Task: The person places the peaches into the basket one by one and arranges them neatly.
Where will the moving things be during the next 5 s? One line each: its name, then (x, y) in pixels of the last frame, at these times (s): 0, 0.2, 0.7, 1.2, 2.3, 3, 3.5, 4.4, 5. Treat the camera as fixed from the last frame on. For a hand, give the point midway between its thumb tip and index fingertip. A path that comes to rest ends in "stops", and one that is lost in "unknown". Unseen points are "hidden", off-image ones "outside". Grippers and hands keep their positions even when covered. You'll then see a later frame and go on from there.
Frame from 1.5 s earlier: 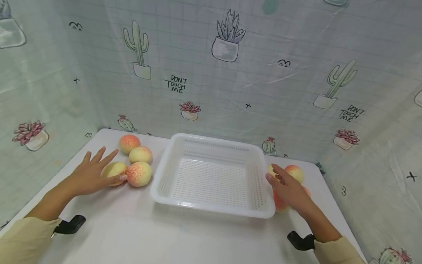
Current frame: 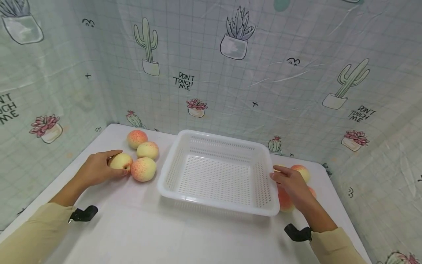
pale yellow peach: (121, 164) (120, 163) (116, 157) (119, 151) (146, 143) (169, 140) (177, 139) (187, 139) (193, 141)
left hand: (122, 163) (120, 162) (116, 156) (119, 149) (148, 142) (171, 138) (177, 138) (188, 138) (194, 140)

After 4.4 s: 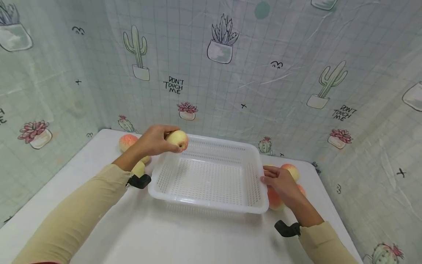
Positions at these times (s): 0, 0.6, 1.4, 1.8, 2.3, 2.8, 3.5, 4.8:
pale yellow peach: (177, 141) (183, 142) (187, 146) (189, 147) (191, 149) (193, 151) (196, 153) (196, 161)
left hand: (179, 140) (184, 142) (188, 144) (190, 146) (192, 148) (193, 150) (197, 155) (196, 161)

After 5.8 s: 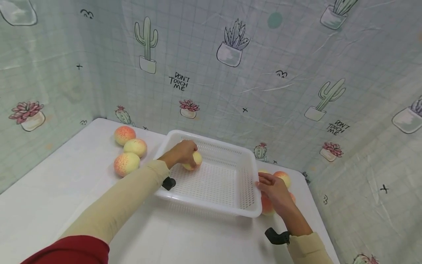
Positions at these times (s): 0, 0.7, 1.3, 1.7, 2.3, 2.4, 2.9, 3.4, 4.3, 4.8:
red-topped peach: (125, 135) (125, 135) (125, 135) (125, 135) (125, 135) (125, 135) (128, 131) (128, 130) (120, 124) (118, 123)
left hand: (195, 161) (189, 135) (144, 122) (128, 122) (123, 129) (123, 129) (126, 129) (124, 129) (117, 124) (116, 121)

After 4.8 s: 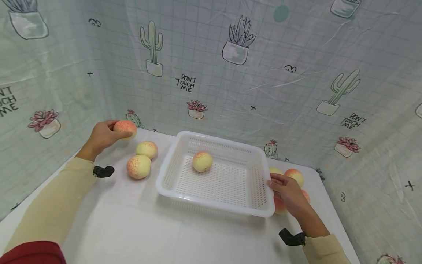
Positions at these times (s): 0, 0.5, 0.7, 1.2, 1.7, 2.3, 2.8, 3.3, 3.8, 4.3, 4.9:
red-topped peach: (125, 130) (124, 128) (124, 127) (127, 127) (131, 129) (134, 130) (136, 131) (140, 132) (144, 134) (149, 134) (155, 134)
left hand: (124, 127) (122, 125) (122, 124) (124, 124) (129, 125) (132, 126) (134, 127) (139, 130) (143, 131) (147, 131) (154, 131)

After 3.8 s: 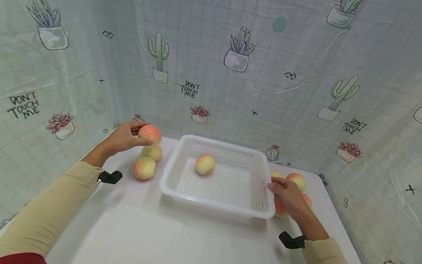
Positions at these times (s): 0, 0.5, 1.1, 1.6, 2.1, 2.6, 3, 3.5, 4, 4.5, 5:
red-topped peach: (150, 136) (154, 136) (159, 136) (165, 137) (169, 137) (176, 138) (182, 138) (187, 139) (196, 140) (206, 143) (214, 147)
left hand: (149, 134) (153, 134) (159, 134) (164, 134) (168, 136) (176, 136) (182, 136) (188, 138) (197, 140) (207, 143) (215, 147)

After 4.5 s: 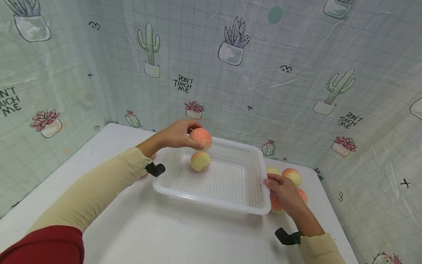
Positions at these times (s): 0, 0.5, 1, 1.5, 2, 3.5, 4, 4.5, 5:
red-topped peach: (200, 140) (209, 144) (215, 147) (221, 154) (222, 161) (218, 165) stops
yellow peach with red speckles: (143, 175) (143, 175) (143, 175) (143, 175) (143, 175) (143, 175) (143, 175) (143, 175) (132, 165)
left hand: (202, 140) (210, 144) (216, 147) (221, 154) (222, 162) (215, 152) (186, 142) (156, 146) (138, 159)

